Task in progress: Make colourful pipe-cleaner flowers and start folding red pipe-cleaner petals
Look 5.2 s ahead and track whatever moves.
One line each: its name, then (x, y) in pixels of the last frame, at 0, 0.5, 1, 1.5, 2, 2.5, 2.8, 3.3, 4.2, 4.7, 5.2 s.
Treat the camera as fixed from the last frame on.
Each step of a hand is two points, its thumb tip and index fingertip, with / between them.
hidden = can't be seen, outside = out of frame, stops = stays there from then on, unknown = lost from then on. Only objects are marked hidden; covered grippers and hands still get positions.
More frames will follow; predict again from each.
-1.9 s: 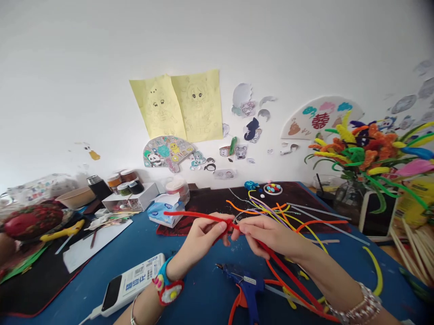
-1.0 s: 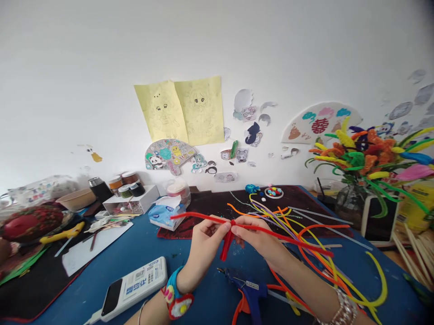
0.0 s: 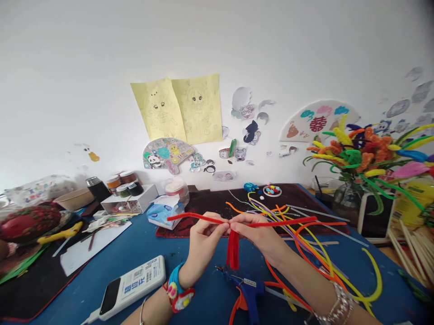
left hand: (227, 224)/(228, 225) (231, 224)/(234, 222) (227, 221)/(230, 224) (232, 230)/(232, 238) (230, 226)/(231, 231) (235, 224)/(235, 225) (230, 227)/(232, 228) (225, 230)/(231, 222) (223, 231)/(230, 223) (227, 235)/(235, 225) (226, 236)/(233, 226)
right hand: (231, 224)/(229, 224) (232, 223)/(236, 222) (232, 226)/(234, 226) (235, 238)/(236, 232) (231, 230)/(233, 225) (233, 219)/(240, 220) (232, 219)/(232, 217) (232, 229)/(230, 230) (234, 227)/(229, 223) (240, 235)/(233, 228) (235, 227)/(230, 226)

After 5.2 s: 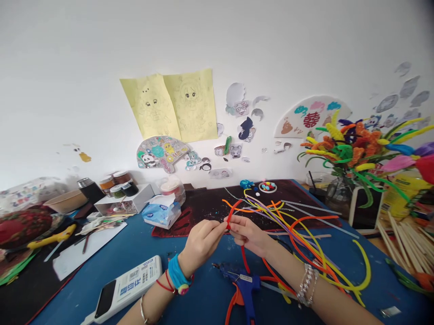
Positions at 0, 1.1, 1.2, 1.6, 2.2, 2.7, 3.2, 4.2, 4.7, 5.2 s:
left hand: (221, 234)/(228, 223) (225, 226)/(226, 232) (225, 227)/(225, 220) (221, 227)/(225, 225) (227, 228)/(224, 244) (224, 229)/(226, 228) (230, 226)/(231, 239) (229, 234)/(229, 237) (231, 233)/(225, 234) (233, 233)/(225, 232)
right hand: (230, 225)/(225, 224) (227, 222)/(227, 226) (227, 217)/(231, 225) (226, 219)/(229, 229) (226, 228)/(231, 235) (227, 218)/(229, 227) (228, 224)/(232, 230) (230, 223)/(230, 226) stops

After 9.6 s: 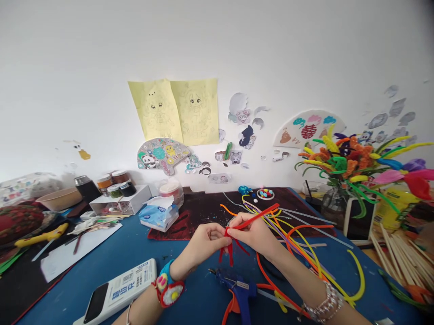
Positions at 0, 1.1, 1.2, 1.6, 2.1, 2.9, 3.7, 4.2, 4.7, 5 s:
red pipe-cleaner bundle: (228, 234) (229, 228) (232, 229) (240, 236) (233, 233) (229, 241) (229, 235) (229, 243) (223, 234) (222, 232)
left hand: (234, 240)/(230, 239) (232, 229)/(232, 245) (234, 231)/(235, 247) (241, 244)/(241, 261) (237, 236)/(238, 244) (232, 231)/(238, 246) (233, 234)/(229, 235) (227, 242)/(235, 232) (220, 225)/(221, 235) (218, 223)/(219, 235)
right hand: (230, 231)/(233, 231) (228, 224)/(226, 222) (228, 223)/(228, 223) (236, 229)/(242, 240) (237, 231)/(233, 232) (233, 230)/(233, 236) (233, 231)/(233, 236) (235, 235)/(236, 242) (234, 228)/(229, 236) (232, 226)/(227, 233)

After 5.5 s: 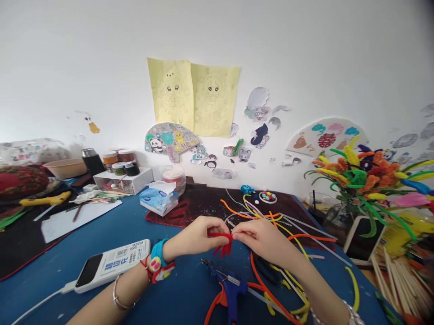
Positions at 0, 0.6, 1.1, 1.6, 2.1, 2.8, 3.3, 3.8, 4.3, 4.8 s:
red pipe-cleaner bundle: (227, 239) (229, 235) (226, 239) (230, 233) (227, 231) (230, 227) (229, 228) (231, 230) (235, 229) (238, 231)
left hand: (229, 239)/(231, 240) (228, 229)/(227, 233) (229, 229)/(225, 234) (229, 219)/(225, 227) (227, 219)/(225, 222) (237, 229)/(237, 240) (239, 232)/(240, 244) (241, 236)/(236, 249) (235, 234)/(233, 254) (242, 238)/(246, 258)
right hand: (235, 233)/(231, 242) (237, 226)/(228, 230) (230, 238)/(224, 241) (232, 225)/(230, 231) (231, 222)/(229, 227) (233, 217)/(230, 218) (234, 216)/(230, 216) (232, 214)/(225, 216) (238, 213)/(231, 212) (240, 212)/(232, 213)

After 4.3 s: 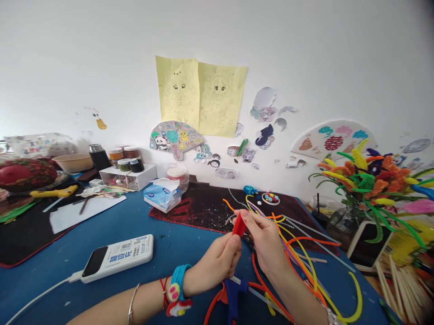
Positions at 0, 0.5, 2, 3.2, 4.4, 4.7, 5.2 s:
red pipe-cleaner bundle: (239, 227) (242, 229) (244, 235) (233, 237) (234, 246) (235, 245) (236, 238)
left hand: (239, 233)/(236, 252) (246, 237)/(249, 257) (247, 244)/(238, 270) (230, 218)/(236, 232) (241, 239)/(236, 251) (248, 255)/(244, 262) (237, 240)/(229, 250)
right hand: (242, 212)/(235, 211) (244, 211)/(236, 212) (241, 217)/(250, 233) (227, 230)/(232, 253) (238, 230)/(245, 246) (242, 232)/(248, 249) (246, 233)/(257, 244)

